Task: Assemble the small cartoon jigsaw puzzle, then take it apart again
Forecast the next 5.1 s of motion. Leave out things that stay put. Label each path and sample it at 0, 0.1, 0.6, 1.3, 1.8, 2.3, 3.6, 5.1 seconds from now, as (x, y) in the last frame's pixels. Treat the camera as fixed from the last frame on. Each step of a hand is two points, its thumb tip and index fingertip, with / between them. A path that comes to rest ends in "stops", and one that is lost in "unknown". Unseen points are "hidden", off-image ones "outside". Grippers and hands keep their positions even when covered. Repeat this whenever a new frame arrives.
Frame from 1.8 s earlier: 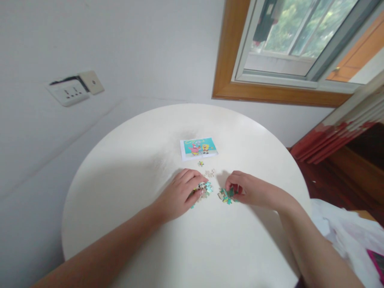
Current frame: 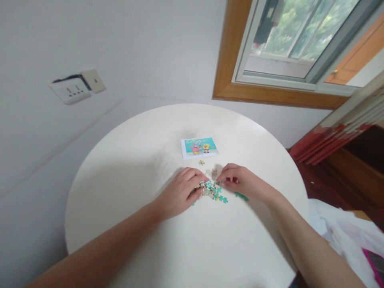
pile of small jigsaw puzzle pieces: (211, 190) (211, 190) (211, 189) (209, 189) (202, 189) (197, 190) (203, 185) (206, 187)
left hand: (203, 190)/(209, 184) (203, 190)/(210, 183) (203, 189)/(209, 182) (203, 188)/(209, 182) (191, 174)/(199, 170) (186, 196)/(196, 186) (194, 187)/(200, 174) (199, 192)/(206, 179)
right hand: (227, 185)/(220, 185) (241, 195)/(232, 187) (225, 192)/(220, 191) (227, 194)/(220, 191) (220, 182)/(214, 183) (208, 200)/(199, 189) (222, 173)/(219, 175) (213, 188)/(209, 182)

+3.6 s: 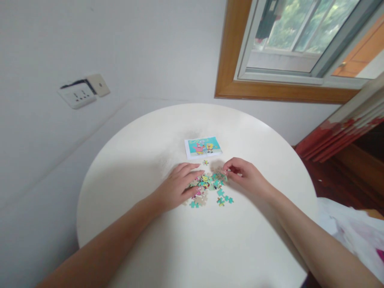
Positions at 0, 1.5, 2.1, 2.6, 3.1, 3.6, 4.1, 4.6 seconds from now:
pile of small jigsaw puzzle pieces: (208, 185) (212, 187) (209, 187) (215, 187) (216, 189) (222, 195) (199, 184) hidden
left hand: (198, 187)/(204, 174) (204, 192)/(211, 179) (197, 177)/(205, 170) (215, 193)/(216, 169) (208, 207)/(212, 176) (228, 213)/(228, 176) (221, 192)/(225, 179) (177, 174)/(183, 170)
right hand: (226, 173)/(223, 174) (218, 188)/(213, 182) (219, 174)/(215, 172) (229, 171)/(217, 167) (232, 209)/(221, 182) (233, 174)/(231, 173) (234, 167)/(230, 168) (233, 171)/(227, 170)

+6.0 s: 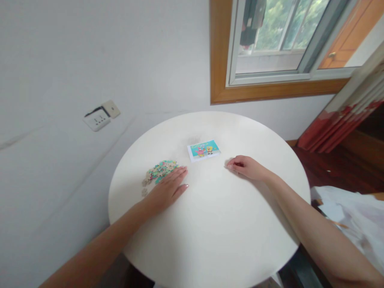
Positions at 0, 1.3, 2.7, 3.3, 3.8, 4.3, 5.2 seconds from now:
left hand: (186, 187)/(188, 173) (192, 176)/(194, 164) (215, 199)/(216, 181) unknown
right hand: (231, 167)/(228, 169) (229, 166)/(224, 162) unknown

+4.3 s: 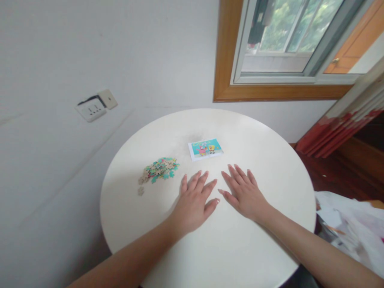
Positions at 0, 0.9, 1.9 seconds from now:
pile of small jigsaw puzzle pieces: (160, 170) (164, 169) (180, 176)
left hand: (217, 201)/(217, 182) (164, 170)/(167, 154) (182, 179)/(189, 169)
right hand: (224, 192)/(223, 174) (233, 177)/(227, 175) (239, 170)/(230, 174)

